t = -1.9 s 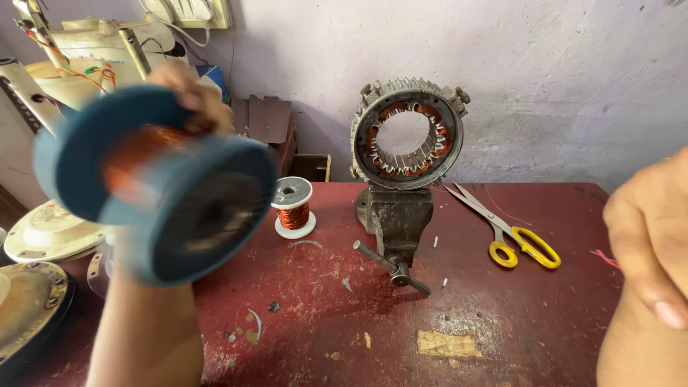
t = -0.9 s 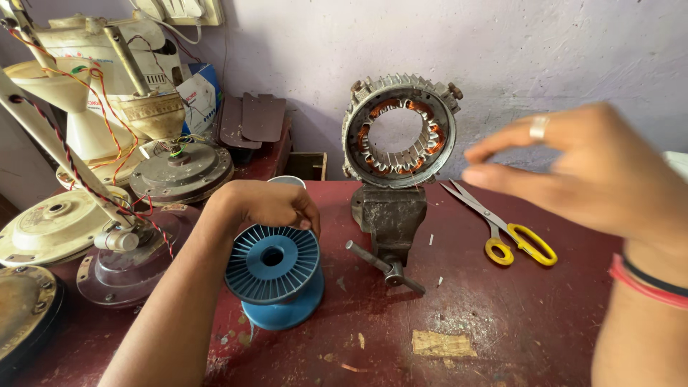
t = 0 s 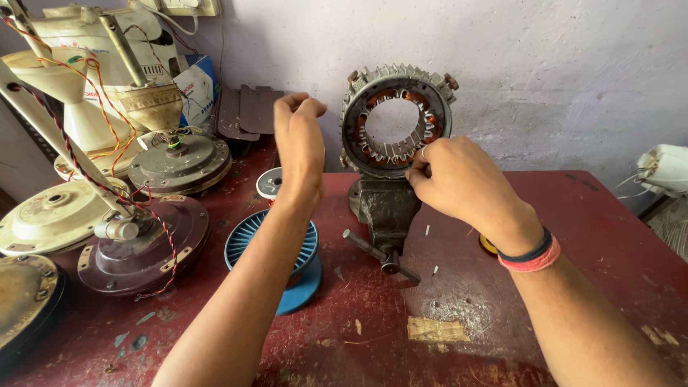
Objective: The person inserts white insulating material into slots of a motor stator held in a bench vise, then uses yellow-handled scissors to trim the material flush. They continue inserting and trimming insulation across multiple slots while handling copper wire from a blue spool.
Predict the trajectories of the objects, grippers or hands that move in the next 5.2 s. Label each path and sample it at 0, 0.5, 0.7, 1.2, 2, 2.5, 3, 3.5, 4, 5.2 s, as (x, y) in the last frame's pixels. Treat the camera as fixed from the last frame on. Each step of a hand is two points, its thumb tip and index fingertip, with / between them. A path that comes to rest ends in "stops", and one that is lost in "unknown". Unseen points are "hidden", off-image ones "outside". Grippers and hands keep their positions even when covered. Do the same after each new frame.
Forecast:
thin copper wire strand: (409, 170) (403, 176) (400, 165) (392, 159) (398, 167) (405, 183) (406, 200) (390, 230) (392, 223) (395, 206)
left hand: (313, 104)/(312, 99) (351, 142)/(322, 121) (306, 123)/(299, 103) (382, 128)/(386, 138) (388, 143)/(395, 145) (386, 148)/(397, 145) (384, 154)/(397, 146) (382, 153)/(396, 145) (385, 150)/(397, 145) (349, 104)/(358, 107)
right hand: (415, 174)/(415, 173) (410, 182)/(420, 186) (403, 171)/(423, 185) (393, 165)/(415, 187) (393, 173)/(414, 191) (399, 193)/(426, 202) (402, 264)/(420, 258) (373, 346)/(393, 328) (399, 200)/(372, 187) (391, 310)/(373, 295)

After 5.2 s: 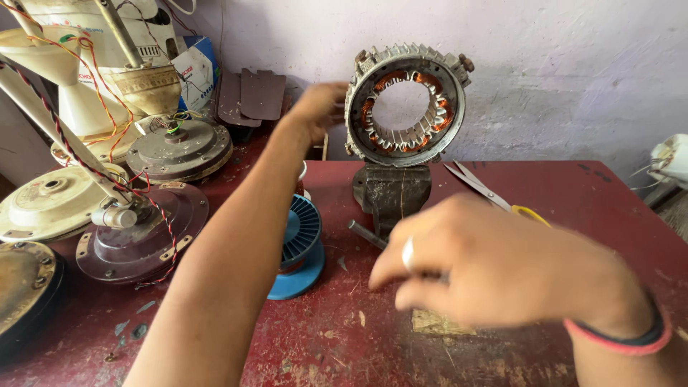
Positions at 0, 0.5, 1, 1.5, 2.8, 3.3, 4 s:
thin copper wire strand: (402, 197) (402, 208) (403, 192) (412, 158) (405, 154) (400, 145) (410, 171)
left hand: (356, 88)/(366, 92) (379, 137)/(397, 123) (380, 192)/(409, 174) (404, 187)/(405, 169) (397, 164)/(384, 165) (351, 112)/(336, 105) (390, 154)/(347, 105)
right hand: (402, 308)/(382, 290) (386, 232)/(439, 223) (404, 224)/(424, 219) (415, 147)/(414, 146) (411, 152)/(405, 142) (410, 143)/(403, 134) (411, 177)/(426, 166)

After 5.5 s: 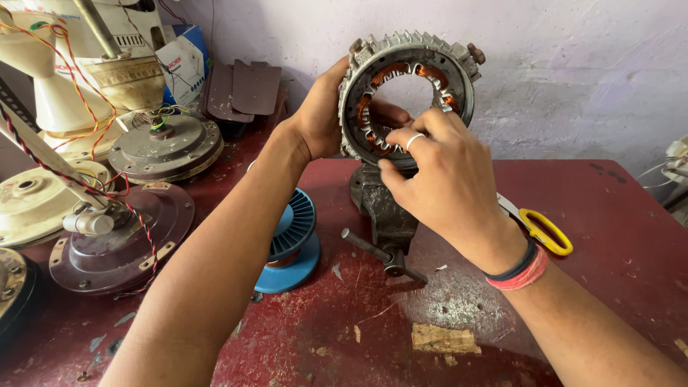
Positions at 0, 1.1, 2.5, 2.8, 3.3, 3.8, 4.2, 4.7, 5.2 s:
thin copper wire strand: (387, 145) (379, 140) (399, 152) (400, 154) (402, 166) (407, 190) (412, 200) (416, 185) (417, 166)
left hand: (352, 47)/(403, 77) (334, 47)/(407, 107) (377, 104)/(389, 125) (379, 109)/(390, 126) (379, 110)/(392, 129) (358, 97)/(385, 117) (357, 93)/(385, 110) (356, 95)/(385, 107) (285, 74)/(316, 24)
right hand: (387, 161)/(395, 141) (376, 147)/(386, 137) (403, 177)/(398, 154) (402, 179)/(398, 155) (407, 184)/(401, 171) (405, 208)/(410, 207) (433, 239)/(428, 232) (418, 239)/(428, 214) (429, 141)/(429, 131)

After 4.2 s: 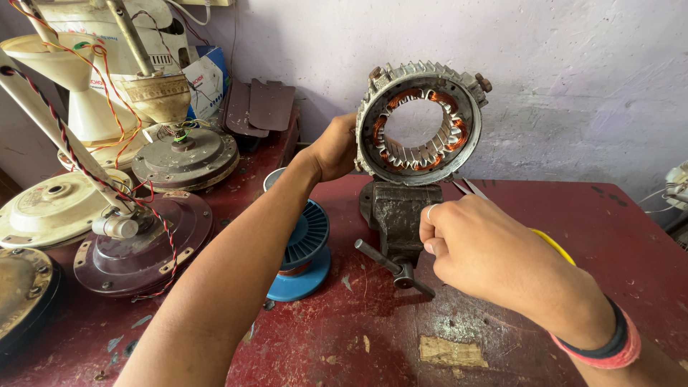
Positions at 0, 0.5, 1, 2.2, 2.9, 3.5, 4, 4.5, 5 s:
thin copper wire strand: (424, 215) (426, 200) (431, 183) (417, 192) (424, 214) (426, 216) (429, 217) (428, 215) (420, 203)
left hand: (371, 112)/(397, 128) (370, 114)/(397, 125) (308, 94)/(337, 48) (403, 165)/(368, 115) (400, 173)/(387, 135) stops
right hand: (446, 253)/(440, 247) (432, 252)/(440, 229) (442, 160)/(442, 150) (414, 162)/(431, 123) (412, 170)/(421, 136) (413, 174)/(418, 143) (421, 170)/(422, 146) (423, 168)/(424, 142) (560, 95)/(552, 121)

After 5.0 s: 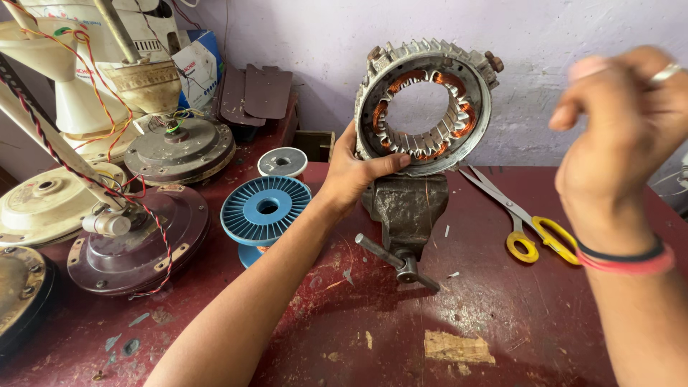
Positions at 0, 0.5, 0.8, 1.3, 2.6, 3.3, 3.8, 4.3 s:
thin copper wire strand: (427, 193) (428, 203) (433, 214) (407, 231) (419, 224) (385, 255) (392, 246) (394, 256)
left hand: (407, 160)/(390, 120) (407, 161)/(391, 121) (406, 161)/(391, 120) (405, 160)/(392, 126) (403, 161)/(395, 124) (402, 161)/(395, 136) (403, 161)/(396, 137) (389, 138)/(384, 114)
right hand: (585, 74)/(574, 103) (418, 217)/(443, 217) (434, 231)/(451, 237) (400, 375)/(425, 364) (417, 189)/(417, 184) (388, 304)/(405, 308) (378, 368)/(398, 360) (424, 222)/(400, 195)

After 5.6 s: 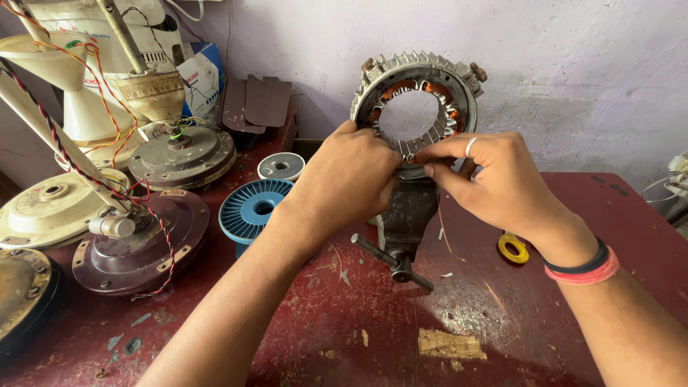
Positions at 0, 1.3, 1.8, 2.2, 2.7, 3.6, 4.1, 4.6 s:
thin copper wire strand: (439, 206) (412, 178) (419, 209) (416, 199) (420, 191) (424, 159) (424, 158) (415, 167)
left hand: (385, 180)/(384, 177) (367, 178)/(394, 153) (366, 182)/(388, 151) (368, 185)/(385, 154) (398, 161)/(384, 162) (374, 136)/(330, 71) (400, 165)/(384, 119) (399, 165)/(388, 122)
right hand: (429, 170)/(422, 155) (416, 171)/(408, 134) (411, 179)/(418, 138) (411, 214)/(435, 217) (427, 200)/(433, 199) (427, 157)/(429, 152) (427, 158)/(429, 153) (420, 170)/(418, 161)

